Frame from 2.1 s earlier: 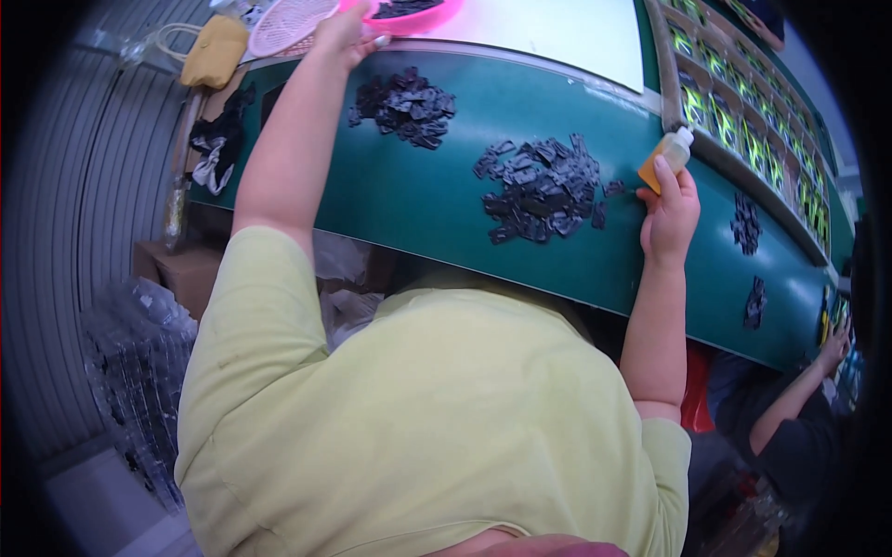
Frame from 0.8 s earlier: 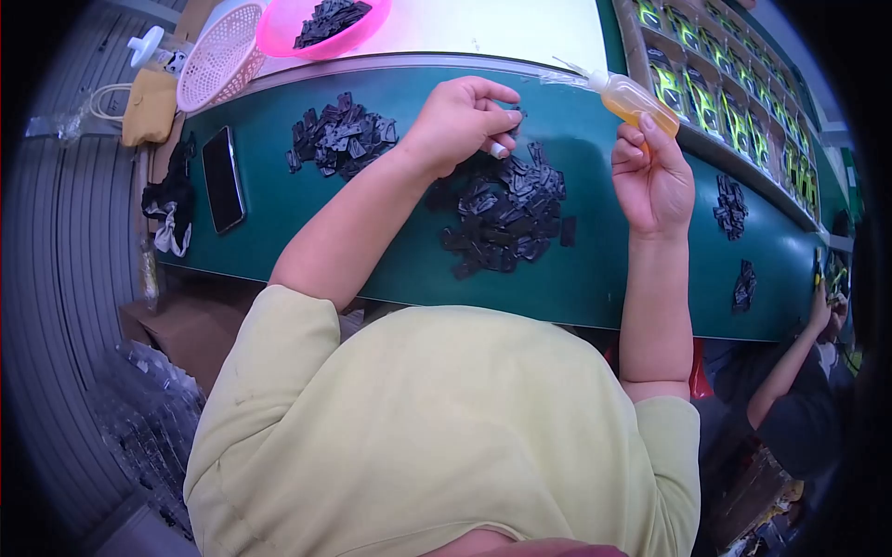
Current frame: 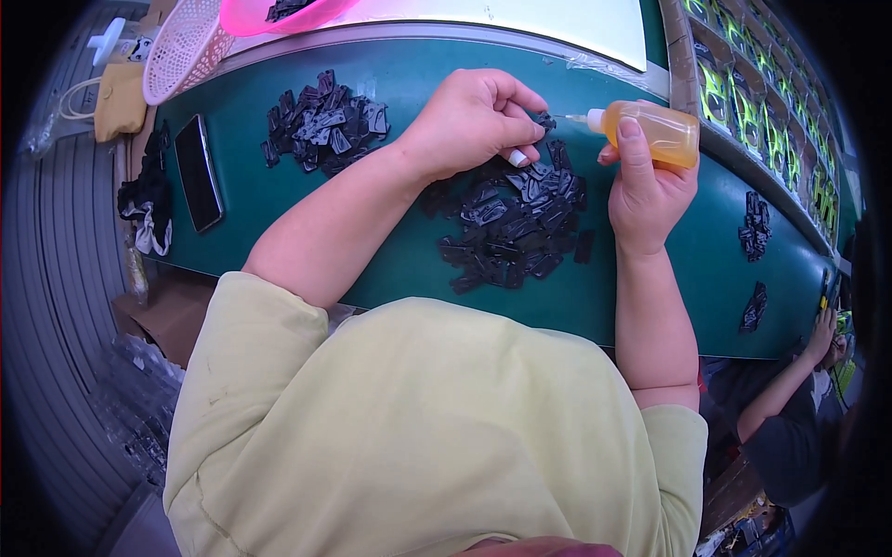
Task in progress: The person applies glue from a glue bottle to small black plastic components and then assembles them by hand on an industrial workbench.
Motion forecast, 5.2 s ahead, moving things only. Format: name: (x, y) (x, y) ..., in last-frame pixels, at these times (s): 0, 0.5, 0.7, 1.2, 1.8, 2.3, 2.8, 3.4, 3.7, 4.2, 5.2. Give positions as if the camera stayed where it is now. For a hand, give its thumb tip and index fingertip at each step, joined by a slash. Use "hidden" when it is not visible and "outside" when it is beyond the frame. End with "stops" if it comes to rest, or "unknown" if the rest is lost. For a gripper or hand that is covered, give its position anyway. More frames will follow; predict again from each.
glue bottle with amber liquid: (647, 134) (639, 134) (639, 134) (654, 132) (635, 135) (659, 128) (705, 140) (703, 139) (688, 142) (670, 142) (675, 146)
small black plastic component: (542, 123) (540, 125) (540, 124) (542, 122) (541, 120) (541, 118) (620, 40) stops
right hand: (628, 125)/(643, 108) (617, 127)/(636, 110) (617, 127)/(636, 110) (635, 121)/(645, 108) (617, 131)/(628, 114) (641, 120)/(646, 105) (708, 129)/(702, 120) (705, 130)/(699, 119) (690, 134)/(684, 124) (656, 131)/(658, 121) (654, 136)/(663, 124)

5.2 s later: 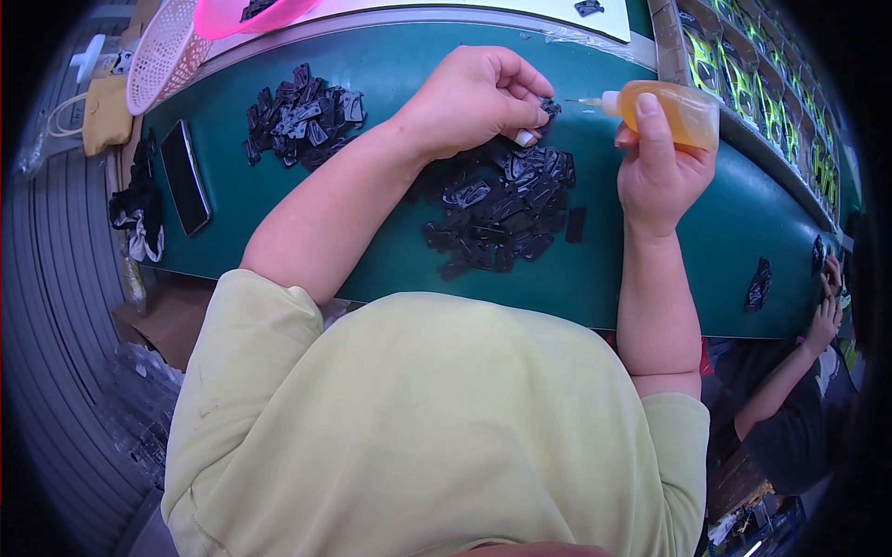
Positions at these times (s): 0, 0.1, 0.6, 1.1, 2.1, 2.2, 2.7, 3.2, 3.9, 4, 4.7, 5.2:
glue bottle with amber liquid: (665, 113) (665, 117) (643, 116) (703, 119) (693, 115) (689, 112) (689, 109) (695, 119) (645, 106) (644, 105) (641, 105) (644, 112)
small black plastic component: (548, 113) (548, 113) (547, 111) (549, 84) (581, 6) stops
small black plastic component: hidden hidden hidden hidden hidden hidden (574, 127) (550, 106) stops
left hand: (544, 114)/(546, 97) (545, 113)/(547, 95) (545, 111)/(546, 94) (554, 82)/(555, 68) (537, 126)/(527, 117) (534, 129)/(527, 121) (564, 113)/(539, 84) (548, 94)/(542, 87) (546, 113)/(545, 93) (547, 113)/(544, 93) (545, 115)/(543, 94) (544, 106)/(539, 90)
right hand: (641, 103)/(651, 92) (652, 107)/(658, 96) (621, 116)/(632, 95) (698, 107)/(697, 99) (691, 102)/(691, 95) (684, 100)/(685, 93) (687, 100)/(683, 91) (698, 109)/(692, 99) (620, 98)/(641, 85) (618, 99)/(639, 83) (611, 99)/(634, 82) (622, 108)/(633, 91)

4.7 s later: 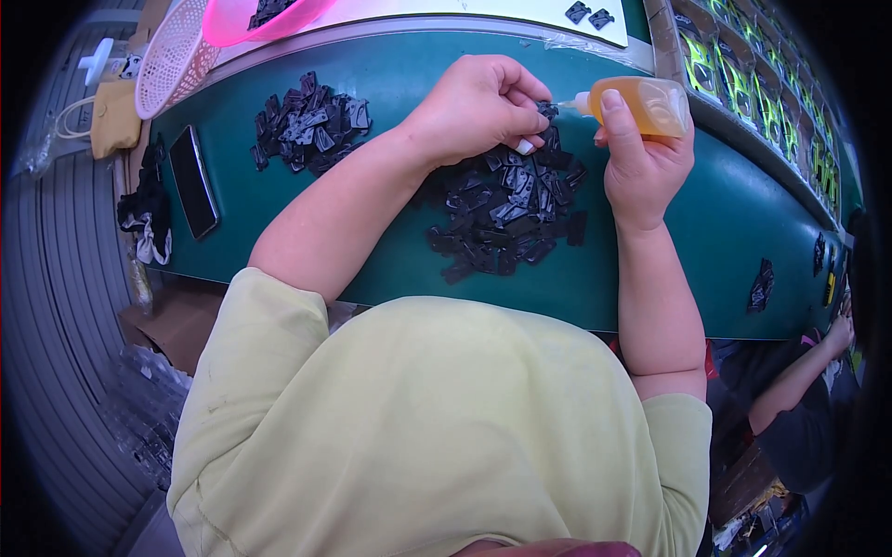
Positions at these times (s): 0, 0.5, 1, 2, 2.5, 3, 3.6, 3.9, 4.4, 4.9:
glue bottle with amber liquid: (637, 107) (641, 114) (633, 111) (695, 118) (640, 108) (634, 103) (627, 116) (621, 113) (682, 109) (693, 115)
small black plastic component: (546, 111) (543, 110) (543, 110) outside stops
small black plastic component: hidden hidden hidden (561, 151) (534, 114) (539, 118) (534, 121) (534, 119) outside outside
left hand: (545, 120)/(542, 100) (544, 111)/(539, 96) (545, 112)/(540, 96) (551, 151)/(545, 132) (540, 115)/(540, 103) (539, 116)/(539, 104) (540, 108)/(538, 103) (539, 107)/(538, 102) outside (550, 131)/(535, 110)
right hand: (608, 102)/(630, 85) (619, 111)/(629, 94) (610, 106)/(616, 93) (690, 105)/(689, 98) (616, 101)/(635, 85) (613, 99)/(630, 84) (602, 119)/(615, 92) (594, 113)/(612, 89) (678, 100)/(680, 93) (687, 102)/(687, 95)

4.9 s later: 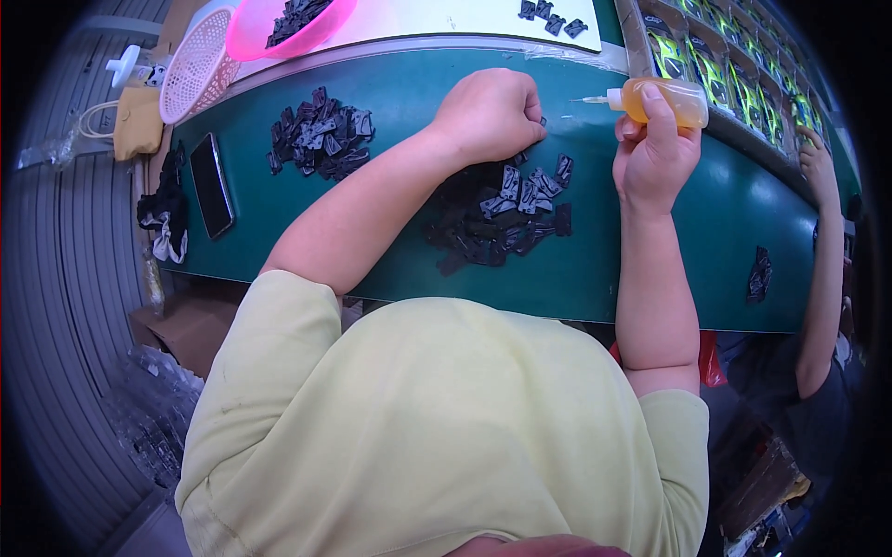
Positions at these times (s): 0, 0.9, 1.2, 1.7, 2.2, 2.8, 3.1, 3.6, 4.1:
glue bottle with amber liquid: (662, 103) (606, 99) (606, 98) (615, 104) (600, 105) (656, 100) (677, 101) (661, 104) (616, 105)
small black plastic component: (541, 124) (527, 121) (526, 120) (523, 119) (523, 69) (521, 19) (519, 9) (519, 9) hidden
small black plastic component: (563, 170) (563, 170) (563, 170) (563, 170) (563, 170) (563, 170) (563, 170) (531, 131) (526, 122)
left hand: (536, 135)/(522, 118) (529, 123)/(527, 107) (528, 124)/(527, 109) (525, 114)/(524, 105) unknown
right hand: (654, 91)/(656, 86) (585, 94)/(599, 81) (582, 95)/(597, 81) (598, 100)/(605, 88) (575, 105)/(588, 88) (649, 89)/(651, 84) (672, 89)/(670, 84) (655, 91)/(655, 89) (593, 102)/(609, 86)

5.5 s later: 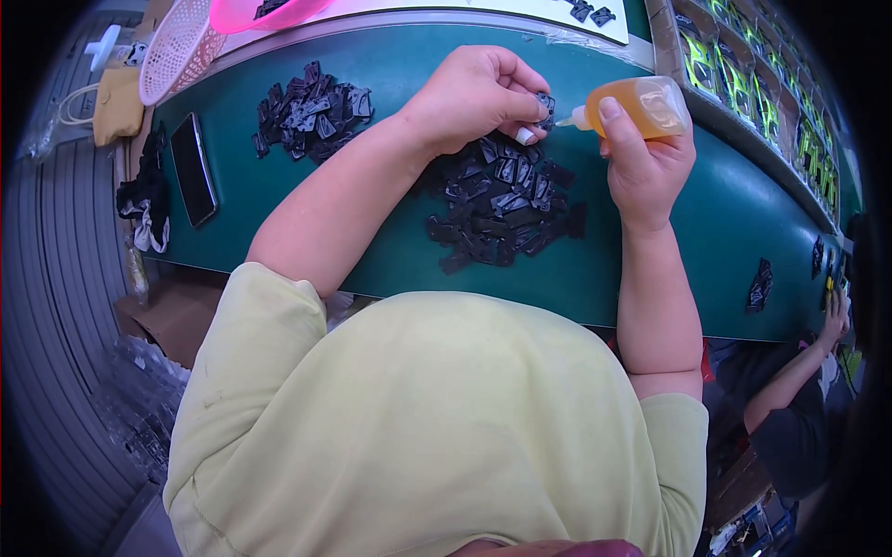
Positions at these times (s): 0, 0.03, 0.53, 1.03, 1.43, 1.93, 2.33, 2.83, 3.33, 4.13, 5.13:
glue bottle with amber liquid: (634, 109) (631, 108) (680, 107) (674, 104) (679, 110) (647, 108) (642, 106) (642, 116) (636, 114) (694, 112) (645, 105)
small black plastic component: (545, 111) (545, 112) outside outside outside outside hidden hidden hidden hidden hidden
small black plastic component: hidden hidden hidden (535, 146) (542, 125) (551, 115) (549, 115) (548, 114) (548, 115) outside outside
small black plastic component: hidden hidden hidden hidden (557, 176) (557, 176) (557, 176) (557, 176) (557, 176) (557, 176) (546, 116)
left hand: (546, 108)/(544, 94) (546, 108)/(543, 93) outside (525, 148)/(524, 122) (539, 122)/(547, 116) (545, 118)/(548, 99) (545, 119)/(548, 100) (544, 113)/(545, 95) (544, 114)/(545, 98) outside (547, 117)/(547, 103)
right hand: (607, 107)/(624, 89) (606, 106)/(622, 88) (671, 96)/(672, 90) (665, 93)/(669, 84) (671, 98)/(673, 90) (621, 103)/(642, 87) (615, 102)/(635, 83) (623, 114)/(633, 97) (608, 115)/(626, 94) (690, 98)/(690, 94) (622, 99)/(639, 82)

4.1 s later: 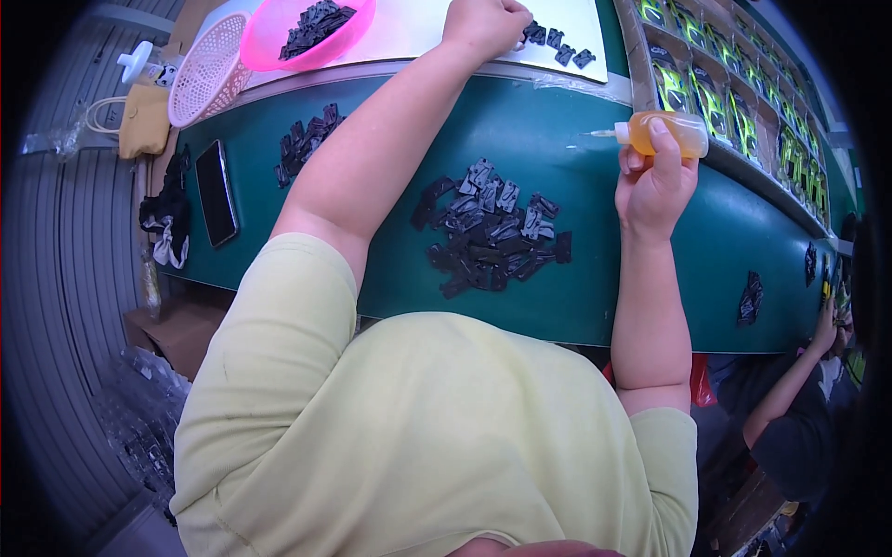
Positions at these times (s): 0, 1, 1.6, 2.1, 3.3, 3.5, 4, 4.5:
glue bottle with amber liquid: (665, 135) (620, 134) (615, 131) (611, 141) (661, 133) (670, 129) (670, 133) (652, 139)
small black plastic component: (544, 205) (534, 150) (534, 151) (531, 154) (542, 34) hidden hidden hidden
small black plastic component: (563, 246) (563, 246) (563, 246) (563, 246) (563, 246) (563, 246) (565, 200) (541, 133)
left hand: (525, 17)/(521, 25) (536, 152)/(537, 140) (536, 153)/(537, 141) (535, 143)/(535, 136) (539, 28)/(533, 27) (562, 132)/(550, 119) (567, 208)/(570, 189) (534, 137)/(543, 123)
right hand: (660, 122)/(661, 119) (598, 130)/(614, 113) (593, 130)/(610, 112) (592, 140)/(602, 122) (657, 120)/(656, 117) (665, 118)/(663, 114) (665, 122)/(662, 115) (641, 131)/(643, 122)

